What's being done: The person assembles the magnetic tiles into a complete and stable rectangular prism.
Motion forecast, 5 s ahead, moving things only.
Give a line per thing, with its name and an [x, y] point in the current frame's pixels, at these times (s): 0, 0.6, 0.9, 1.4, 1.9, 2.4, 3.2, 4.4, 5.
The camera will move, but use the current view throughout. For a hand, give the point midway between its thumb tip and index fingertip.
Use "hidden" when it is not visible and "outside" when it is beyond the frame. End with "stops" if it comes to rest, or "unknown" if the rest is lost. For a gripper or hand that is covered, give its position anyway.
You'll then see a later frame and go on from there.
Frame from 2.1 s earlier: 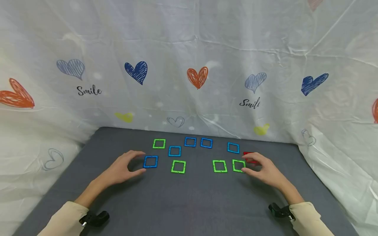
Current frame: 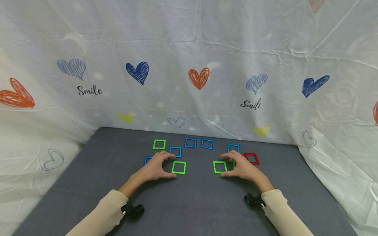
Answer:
green square magnetic tile: [179, 168] [179, 168] [179, 168] [179, 168] [179, 167] [181, 165] [187, 164] [191, 165] [191, 165]
green square magnetic tile: [220, 167] [220, 167] [220, 167] [220, 168] [220, 167] [219, 166] [212, 166] [205, 166] [205, 166]
left hand: [175, 167] [176, 168] [177, 168] [176, 168] [177, 168] [179, 166] [185, 164] [189, 165] [189, 166]
right hand: [219, 167] [218, 168] [218, 169] [218, 168] [219, 168] [217, 167] [211, 166] [203, 166] [203, 167]

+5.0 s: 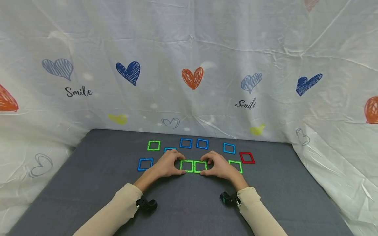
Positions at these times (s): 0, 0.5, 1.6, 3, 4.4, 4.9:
left hand: [184, 167] [183, 167] [147, 162] [166, 154] [165, 152] [161, 152]

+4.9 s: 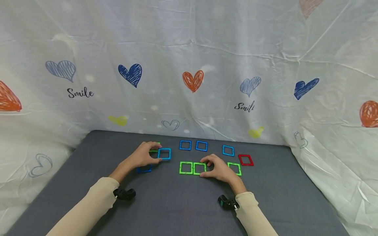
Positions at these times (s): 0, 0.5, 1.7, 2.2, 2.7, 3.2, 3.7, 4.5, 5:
light blue square magnetic tile: [164, 154] [161, 159] [163, 162] [165, 160] [167, 160] [170, 161] [171, 161] [173, 164] [173, 164]
left hand: [160, 154] [158, 158] [158, 162] [161, 160] [164, 158] [167, 159] [169, 159] [173, 161] [173, 162]

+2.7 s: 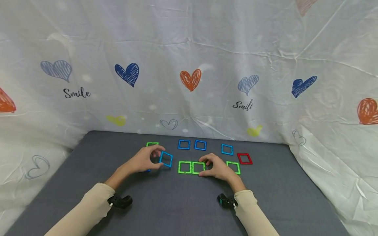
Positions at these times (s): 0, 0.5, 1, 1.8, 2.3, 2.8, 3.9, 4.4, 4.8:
light blue square magnetic tile: [166, 159] [169, 161] [169, 161] [172, 163] [171, 164] [175, 164] stops
left hand: [163, 158] [166, 159] [168, 158] [171, 160] [171, 161] [175, 162] stops
right hand: [198, 169] [197, 169] [197, 169] [197, 169] [197, 169] [197, 169] [197, 169] [198, 167] [212, 162]

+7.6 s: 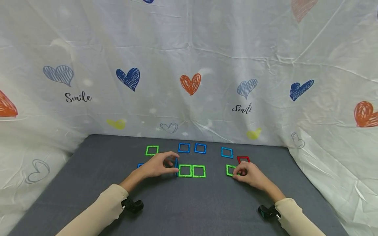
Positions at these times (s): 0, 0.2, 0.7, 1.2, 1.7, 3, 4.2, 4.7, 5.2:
green square magnetic tile: [233, 171] [232, 170] [230, 171] [223, 166] [216, 164] [203, 168] [188, 175] stops
right hand: [232, 177] [232, 175] [233, 168] [227, 162] [220, 163] [206, 165] [191, 171] [188, 172] [187, 172]

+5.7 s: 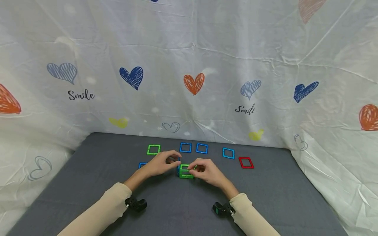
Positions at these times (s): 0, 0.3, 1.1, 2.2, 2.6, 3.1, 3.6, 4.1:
right hand: [188, 172] [188, 172] [188, 171] [223, 168] [235, 168] [244, 168] [249, 166] [246, 166]

